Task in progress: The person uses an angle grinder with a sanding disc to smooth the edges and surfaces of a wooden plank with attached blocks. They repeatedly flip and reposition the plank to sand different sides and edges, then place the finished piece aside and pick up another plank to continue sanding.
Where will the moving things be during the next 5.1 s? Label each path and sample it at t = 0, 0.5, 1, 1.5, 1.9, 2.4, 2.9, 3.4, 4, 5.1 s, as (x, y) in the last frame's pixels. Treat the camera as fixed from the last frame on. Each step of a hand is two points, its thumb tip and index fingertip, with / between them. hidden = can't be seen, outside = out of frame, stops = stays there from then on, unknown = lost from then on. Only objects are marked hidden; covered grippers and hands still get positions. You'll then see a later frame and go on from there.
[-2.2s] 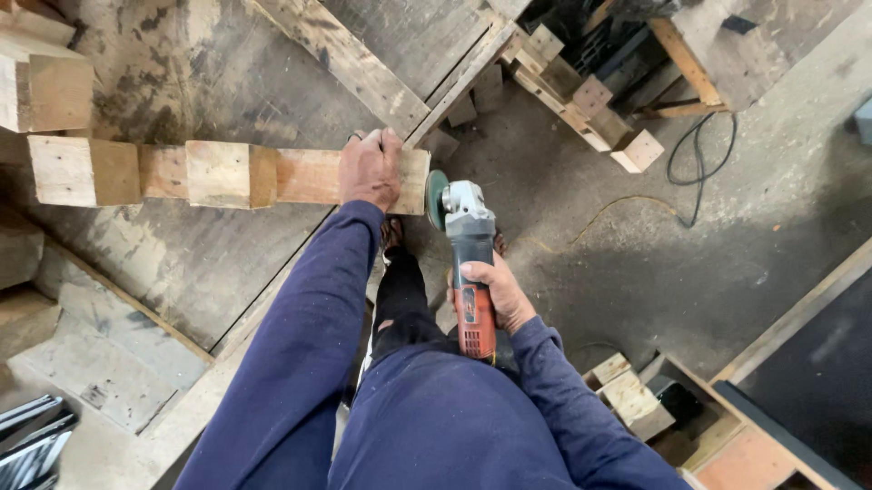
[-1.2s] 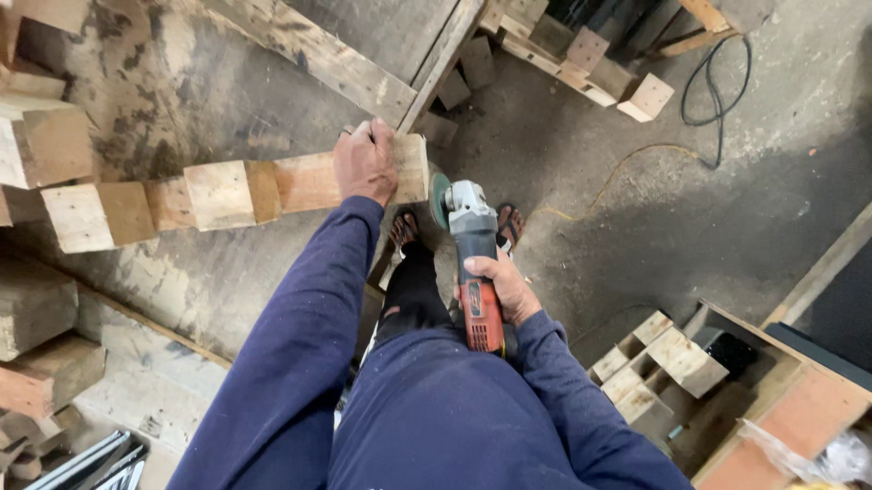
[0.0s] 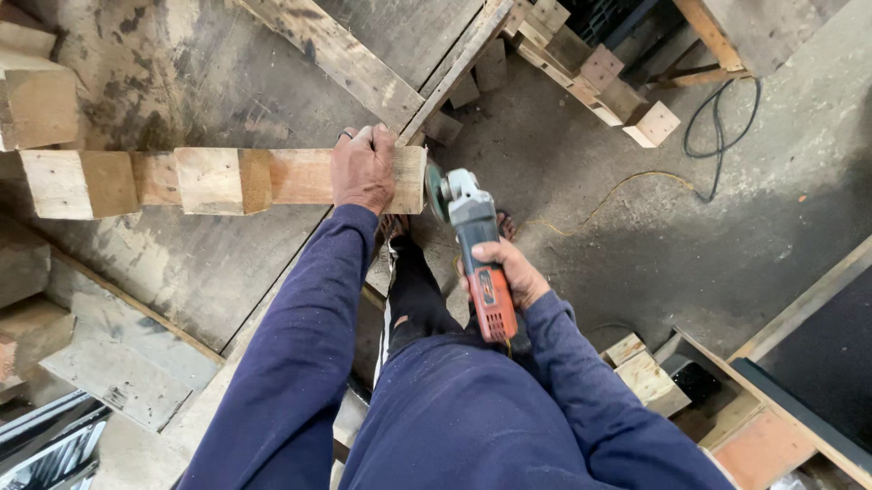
orange and grey angle grinder: (478, 248) (481, 219) (475, 241) (472, 264) (472, 266) (478, 271) (479, 269) (482, 242) (482, 255) (483, 259)
right hand: (480, 250)/(472, 248) (480, 230)/(465, 244) (471, 243)/(464, 243) (467, 272)/(458, 271) (468, 271)/(459, 267) (478, 276)/(469, 271) (480, 270)/(471, 268) (481, 246)/(472, 247) (481, 261)/(472, 261) (483, 262)/(476, 260)

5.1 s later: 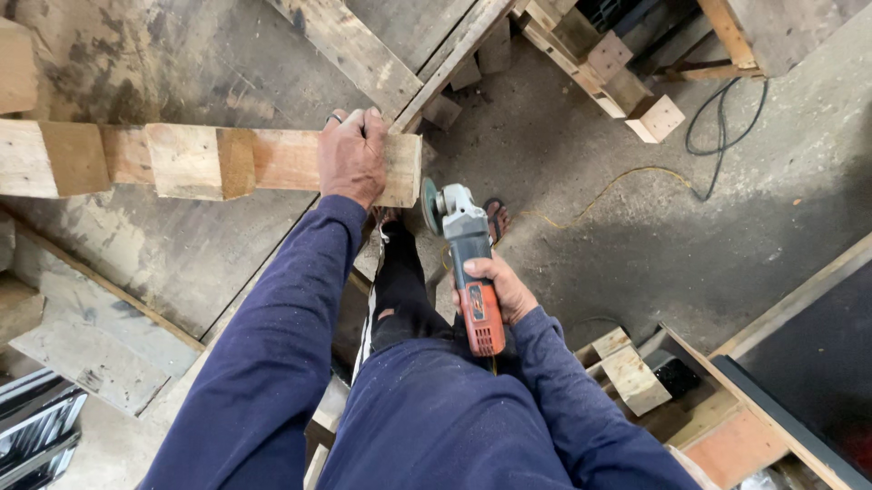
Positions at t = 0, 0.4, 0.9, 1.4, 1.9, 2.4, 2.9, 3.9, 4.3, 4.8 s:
orange and grey angle grinder: (470, 260) (471, 235) (519, 243) (412, 217) (351, 250) (360, 246) (378, 257) (505, 309) (519, 306) (514, 318)
wooden plank with three blocks: (203, 161) (213, 166) (221, 170) (221, 170) (219, 167) (215, 184) (169, 98) (230, 182) (273, 198) (273, 198)
left hand: (378, 111)/(373, 134) (376, 113)/(374, 134) (417, 248)/(409, 232) (399, 332)/(376, 288) (226, 198)/(195, 135) (234, 205)/(157, 155) (163, 67)/(127, 93) (394, 253)/(404, 172) (449, 384)/(481, 366) (445, 393)/(474, 364)
right hand: (471, 264)/(462, 260) (471, 238)/(461, 239) (517, 251)/(498, 250) (410, 232)/(402, 204) (342, 273)/(337, 257) (345, 272)/(353, 222) (366, 284)/(370, 251) (498, 322)/(476, 311) (519, 306)/(492, 298) (507, 320)/(487, 310)

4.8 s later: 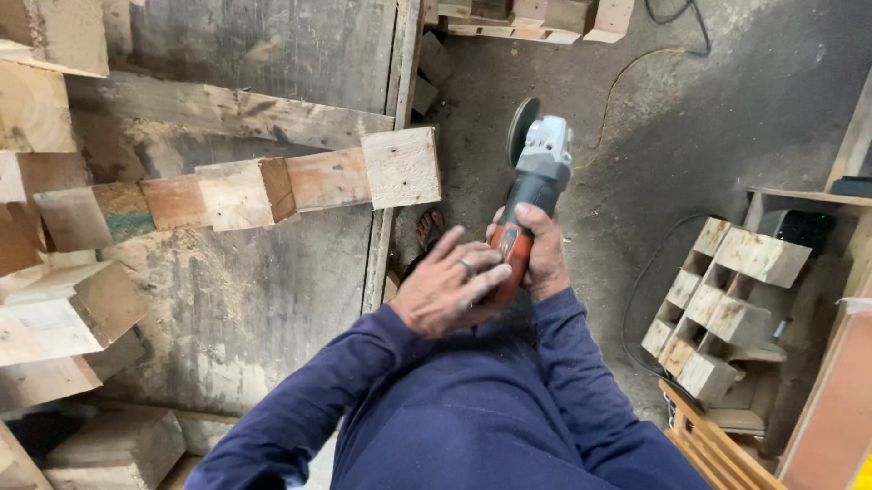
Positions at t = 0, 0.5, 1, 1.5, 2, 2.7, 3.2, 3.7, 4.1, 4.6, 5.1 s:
orange and grey angle grinder: (529, 201) (494, 237) (486, 235) (485, 237) (479, 237) (478, 218) (477, 221) (479, 237) (476, 230) (475, 238) (471, 221)
wooden plank with three blocks: (247, 193) (246, 181) (242, 168) (241, 161) (229, 171) (230, 148) (228, 149) (228, 152) (228, 150) stops
left hand: (492, 304)/(503, 263) (404, 92)/(398, 116) (399, 86)/(397, 113) (398, 87)/(395, 115) (393, 104)/(386, 135) (394, 98)/(390, 116) (394, 95)/(389, 113) (392, 95)/(389, 117) (392, 97)/(389, 124) (395, 93)/(390, 115) (387, 92)/(382, 119)
right hand: (525, 209)/(505, 211) (497, 248)/(479, 249) (485, 242)/(474, 235) (482, 250)/(468, 254) (480, 237)/(470, 239) (479, 220)/(467, 234) (477, 224)/(462, 239) (478, 236)/(467, 240) (473, 236)/(463, 240) (471, 248)/(456, 250) (468, 231)/(454, 236)

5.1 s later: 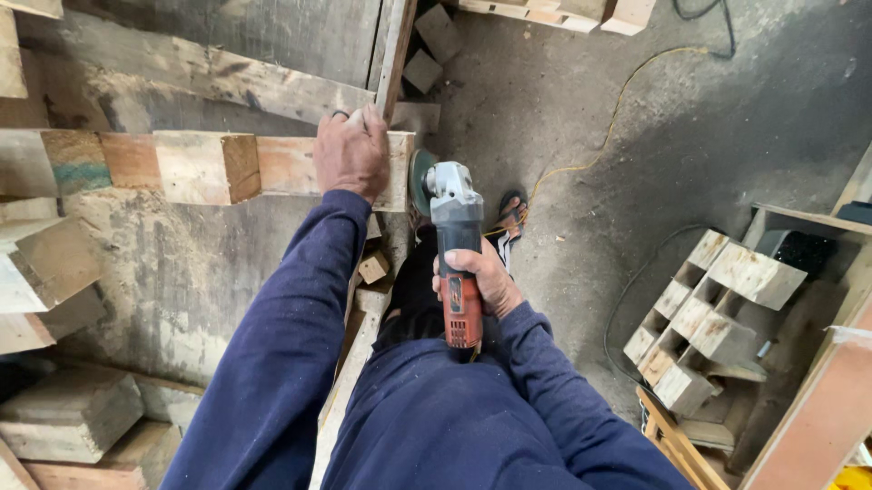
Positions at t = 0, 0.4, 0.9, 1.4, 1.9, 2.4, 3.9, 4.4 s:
orange and grey angle grinder: (458, 246) (460, 231) (461, 229) (459, 220) (462, 221) (463, 231) (466, 233) (463, 263)
right hand: (452, 259)/(442, 260) (453, 240)/(447, 230) (458, 237)/(449, 223) (458, 231)/(447, 226) (459, 220)/(452, 219) (462, 241)/(450, 237) (461, 237)/(454, 232) (458, 271)/(452, 260)

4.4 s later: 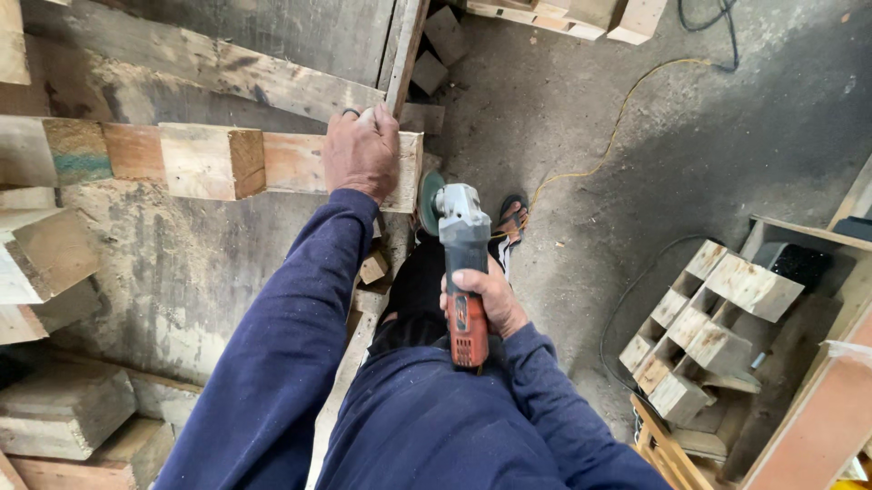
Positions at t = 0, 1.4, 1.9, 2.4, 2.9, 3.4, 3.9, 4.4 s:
orange and grey angle grinder: (465, 265) (477, 210) (477, 222) (475, 235) (475, 215) (475, 229) (473, 230) (485, 256)
right hand: (460, 274)/(453, 262) (477, 216)/(462, 223) (473, 225)/(459, 237) (474, 235)/(464, 238) (471, 225)/(459, 233) (472, 236)/(462, 235) (471, 233)/(458, 226) (478, 265)/(468, 262)

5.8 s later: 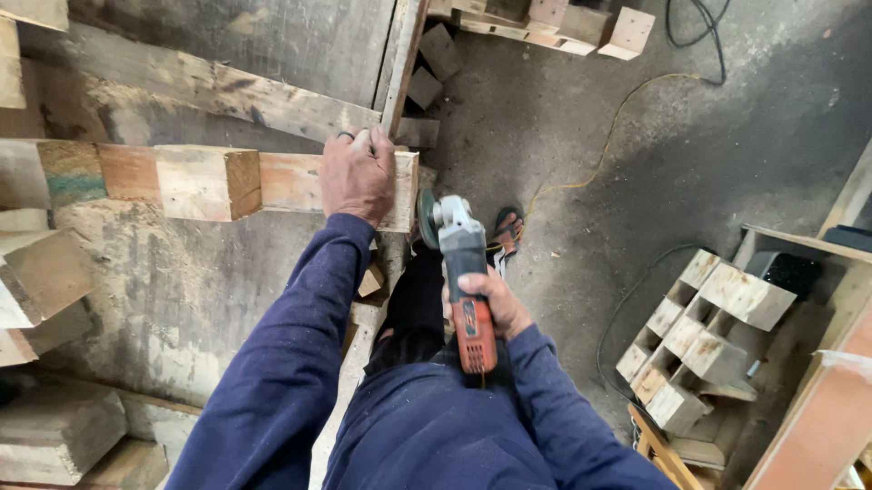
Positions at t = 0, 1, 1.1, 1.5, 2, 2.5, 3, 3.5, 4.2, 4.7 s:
orange and grey angle grinder: (465, 274) (482, 228) (442, 229) (241, 252) (178, 252) (127, 300) (202, 339) (385, 354) (610, 376) (614, 307)
wooden plank with three blocks: (210, 181) (147, 154) (147, 154) (147, 154) (147, 154) (147, 154) (147, 154) (159, 231) (411, 237) (463, 184)
left hand: (383, 130)/(380, 144) (475, 350)/(446, 295) (441, 355)/(412, 294) (289, 365)/(254, 308) (225, 365)/(197, 306) (121, 324)/(106, 300) (4, 271)/outside (126, 292)/(99, 215) (414, 273)/(406, 209) (472, 208)/(509, 157)
right hand: (466, 282)/(452, 275) (483, 237)/(459, 234) (441, 244)/(422, 235) (220, 271)/(237, 254) (158, 269)/(190, 253) (105, 331)/(139, 282) (181, 384)/(208, 316) (362, 402)/(386, 337) (598, 390)/(575, 361) (618, 319)/(599, 284)

